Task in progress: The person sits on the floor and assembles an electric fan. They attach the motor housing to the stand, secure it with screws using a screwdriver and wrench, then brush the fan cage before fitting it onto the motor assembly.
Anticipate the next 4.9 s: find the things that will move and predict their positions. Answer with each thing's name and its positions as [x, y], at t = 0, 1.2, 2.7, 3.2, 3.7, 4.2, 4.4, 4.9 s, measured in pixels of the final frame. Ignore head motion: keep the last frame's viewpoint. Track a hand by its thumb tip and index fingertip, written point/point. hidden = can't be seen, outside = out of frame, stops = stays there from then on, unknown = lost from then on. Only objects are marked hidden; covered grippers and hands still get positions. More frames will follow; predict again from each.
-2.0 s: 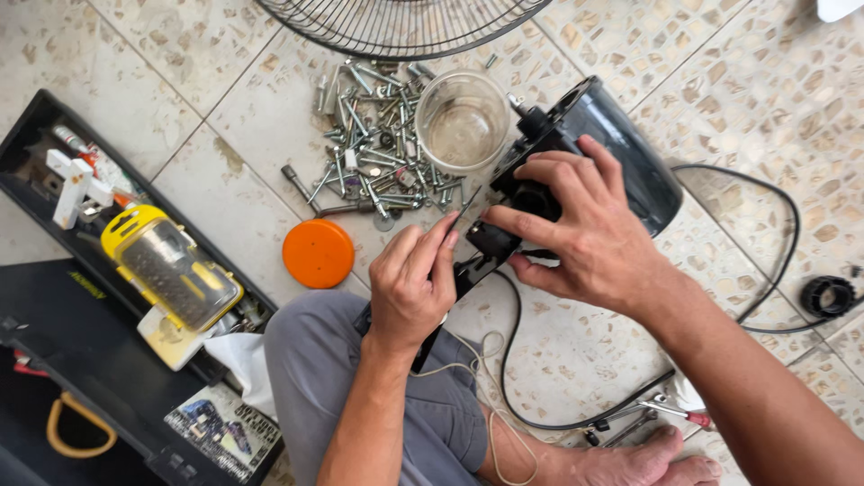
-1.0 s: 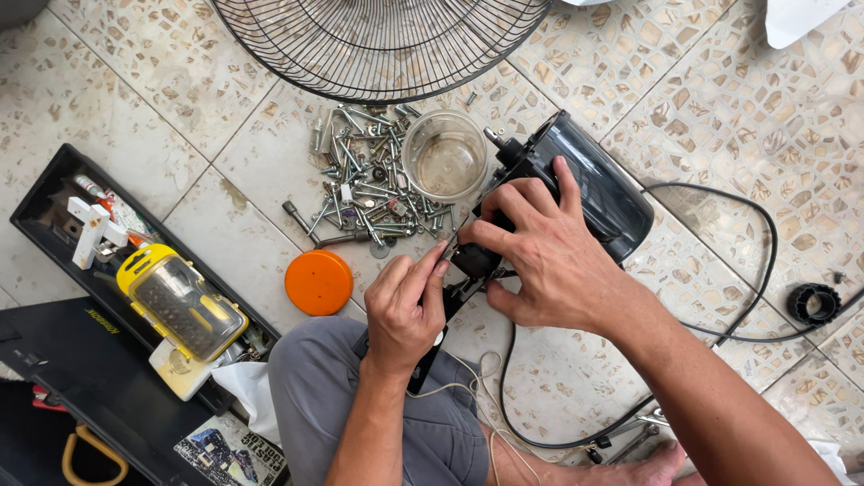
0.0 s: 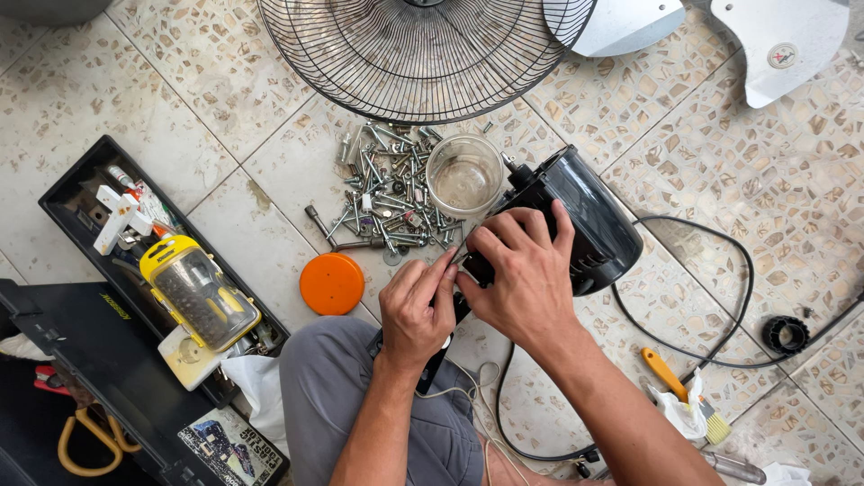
black fan motor housing: [581, 216] [556, 213] [486, 280] stops
black fan stand bracket with pull cords: [443, 337] [464, 298] [464, 299] [466, 300] [463, 300] [466, 300] [468, 298] [471, 295]
long silver bolt: hidden [493, 211] [478, 238] [475, 238] [470, 242] [471, 245] [470, 247] [498, 217]
right hand: [461, 276]/[476, 247] [500, 226]/[501, 206] [495, 228]/[486, 221] [494, 228]/[485, 218] [499, 237]/[479, 231] [494, 233]/[480, 227] [496, 242]/[479, 236] [513, 217]/[513, 203]

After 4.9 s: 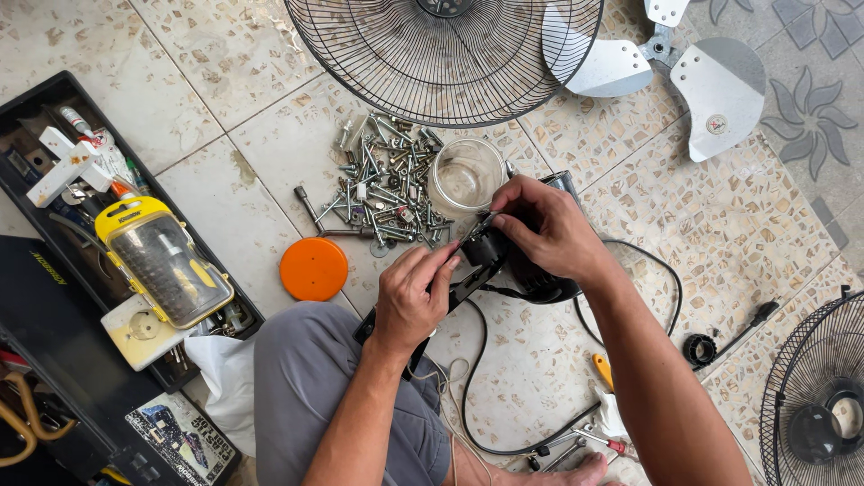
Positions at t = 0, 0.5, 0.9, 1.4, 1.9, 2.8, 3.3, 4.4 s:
black fan motor housing: [547, 257] [547, 257] [547, 257] [547, 257] [555, 236] [582, 223] [586, 217] [595, 228]
black fan stand bracket with pull cords: [459, 292] [458, 291] [453, 295] [431, 307] [397, 352] [391, 318] [398, 314] [406, 317]
long silver bolt: [485, 221] [472, 230] [464, 232] [455, 236] hidden hidden hidden hidden
left hand: [453, 258]/[454, 242] [451, 254]/[451, 239] [447, 252]/[448, 238] [453, 252]/[440, 237] [448, 255]/[445, 243] [435, 273]/[449, 240] [444, 289]/[434, 254] [452, 257]/[429, 243]
right hand: [499, 223]/[499, 211] [494, 226]/[486, 219] [488, 231]/[479, 221] [477, 234]/[472, 235] [468, 263]/[476, 233] [469, 276]/[470, 238] [472, 281]/[475, 248] [481, 275]/[484, 253]

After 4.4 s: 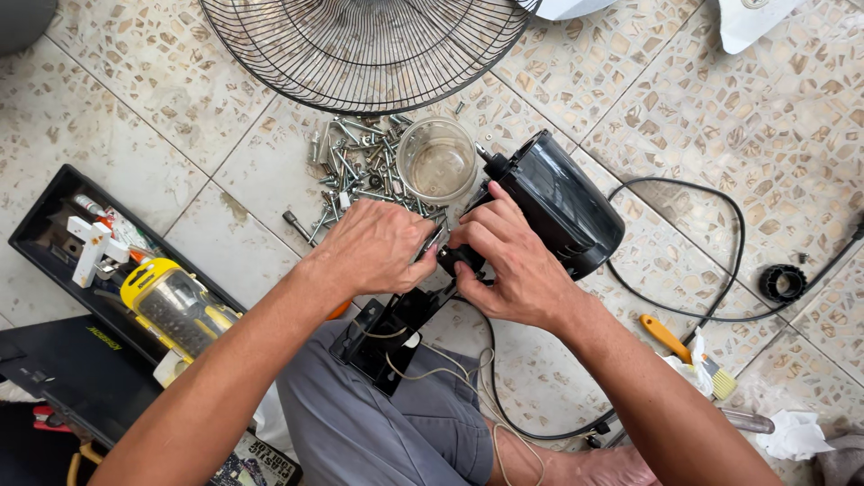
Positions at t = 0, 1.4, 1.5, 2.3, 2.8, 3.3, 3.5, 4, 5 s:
black fan motor housing: [556, 203] [560, 206] [561, 207] [547, 208] [542, 206] [523, 207] stops
black fan stand bracket with pull cords: [398, 324] [400, 321] [399, 321] [395, 325] [391, 325] [396, 324] [400, 330] [357, 305] [395, 347]
left hand: [435, 253]/[411, 242] [439, 255]/[408, 245] [445, 252]/[432, 228] [425, 277]/[416, 257] [432, 275]/[415, 264] [461, 280]/[441, 250] [471, 274]/[447, 249] [469, 259]/[450, 246] [472, 270]/[453, 226]
right hand: [462, 270]/[455, 248] [465, 277]/[457, 259] [464, 277]/[458, 260] [464, 277]/[457, 258] [462, 270]/[462, 246] [479, 274]/[487, 242] [514, 278]/[526, 265] [507, 277]/[507, 261] [510, 274]/[509, 261]

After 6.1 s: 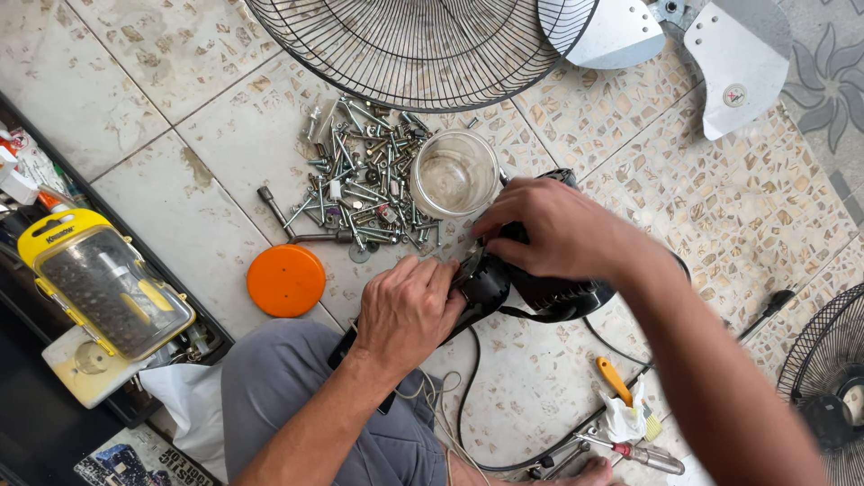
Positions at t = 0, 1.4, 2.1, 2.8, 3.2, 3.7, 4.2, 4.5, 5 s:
black fan motor housing: [553, 270] [557, 236] [550, 240] [561, 228] stops
black fan stand bracket with pull cords: [459, 319] [461, 320] [464, 321] [461, 316] [465, 316] [467, 319] [470, 318] [367, 320] [408, 301]
left hand: [455, 291]/[449, 269] [450, 291]/[455, 263] [454, 309]/[453, 268] [506, 339]/[456, 264] [488, 328]/[458, 270] [488, 330]/[455, 277] [489, 332]/[462, 272] [497, 323]/[468, 254] [504, 317]/[476, 248]
right hand: [495, 243]/[474, 229] [487, 319]/[505, 283] [484, 320]/[494, 287] [521, 300]/[524, 294] [507, 306]/[511, 278] [505, 313]/[502, 277] [516, 310]/[528, 295] [530, 299]/[524, 294] [565, 316]/[564, 310]

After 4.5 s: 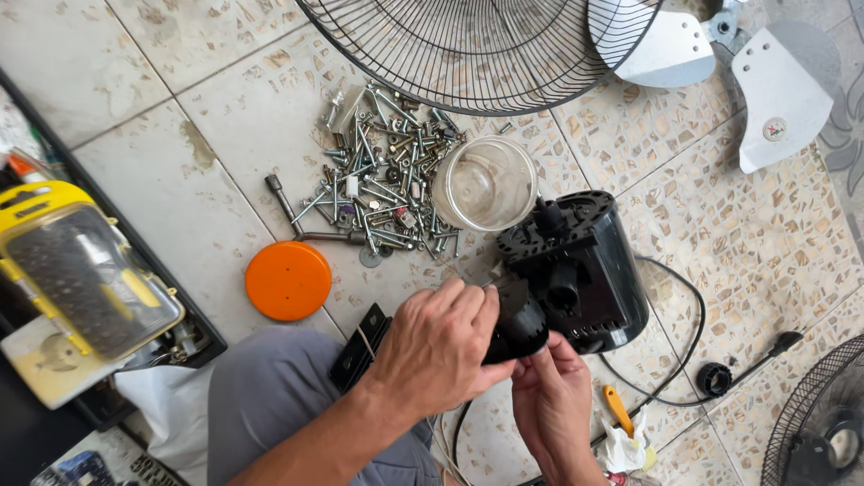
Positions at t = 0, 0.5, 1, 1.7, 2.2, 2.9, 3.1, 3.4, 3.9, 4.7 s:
black fan motor housing: [578, 270] [578, 270] [578, 270] [578, 270] [573, 258] [574, 263] [570, 259] [566, 260] [560, 256] [577, 257]
black fan stand bracket with pull cords: [367, 348] [422, 348] [434, 351] [396, 346] [460, 328] [454, 319] [450, 310] [443, 305] [381, 370] [491, 408]
left hand: [510, 369]/[489, 291] [516, 362]/[496, 282] [535, 362]/[499, 288] [518, 361]/[499, 276] [495, 337]/[491, 264] [501, 339]/[493, 271] [500, 336]/[489, 268] [500, 331]/[491, 270] [501, 326]/[491, 269] [574, 388]/[539, 363]
right hand: [536, 339]/[530, 332] [565, 358]/[564, 351] [577, 380]/[579, 355] [555, 339]/[529, 318] [515, 330]/[504, 324] [522, 308]/[500, 331] [524, 305]/[497, 331] [519, 293]/[493, 325] [518, 295]/[489, 313] [562, 320]/[540, 342]

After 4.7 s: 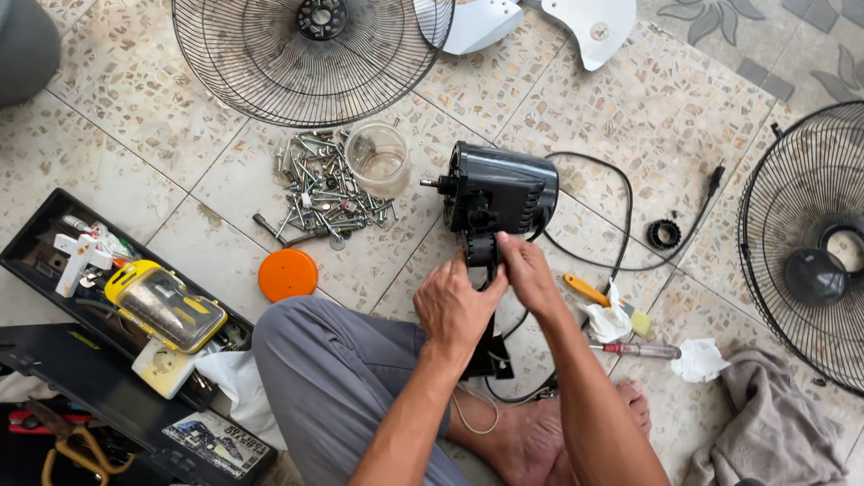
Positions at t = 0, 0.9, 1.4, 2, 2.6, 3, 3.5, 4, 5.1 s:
left hand: [500, 268]/[469, 263] [513, 279]/[477, 257] [508, 281]/[477, 270] [511, 285]/[474, 270] [429, 280]/[445, 251] [445, 266]/[448, 255] [464, 263]/[467, 255] [465, 264]/[466, 252] [428, 270]/[437, 239]
right hand: [501, 236]/[500, 263] [509, 244]/[510, 265] [505, 242]/[509, 274] [506, 244]/[501, 270] [525, 238]/[539, 248] [510, 246]/[519, 253] [517, 245]/[518, 256] [517, 243]/[517, 255] [523, 240]/[530, 246]

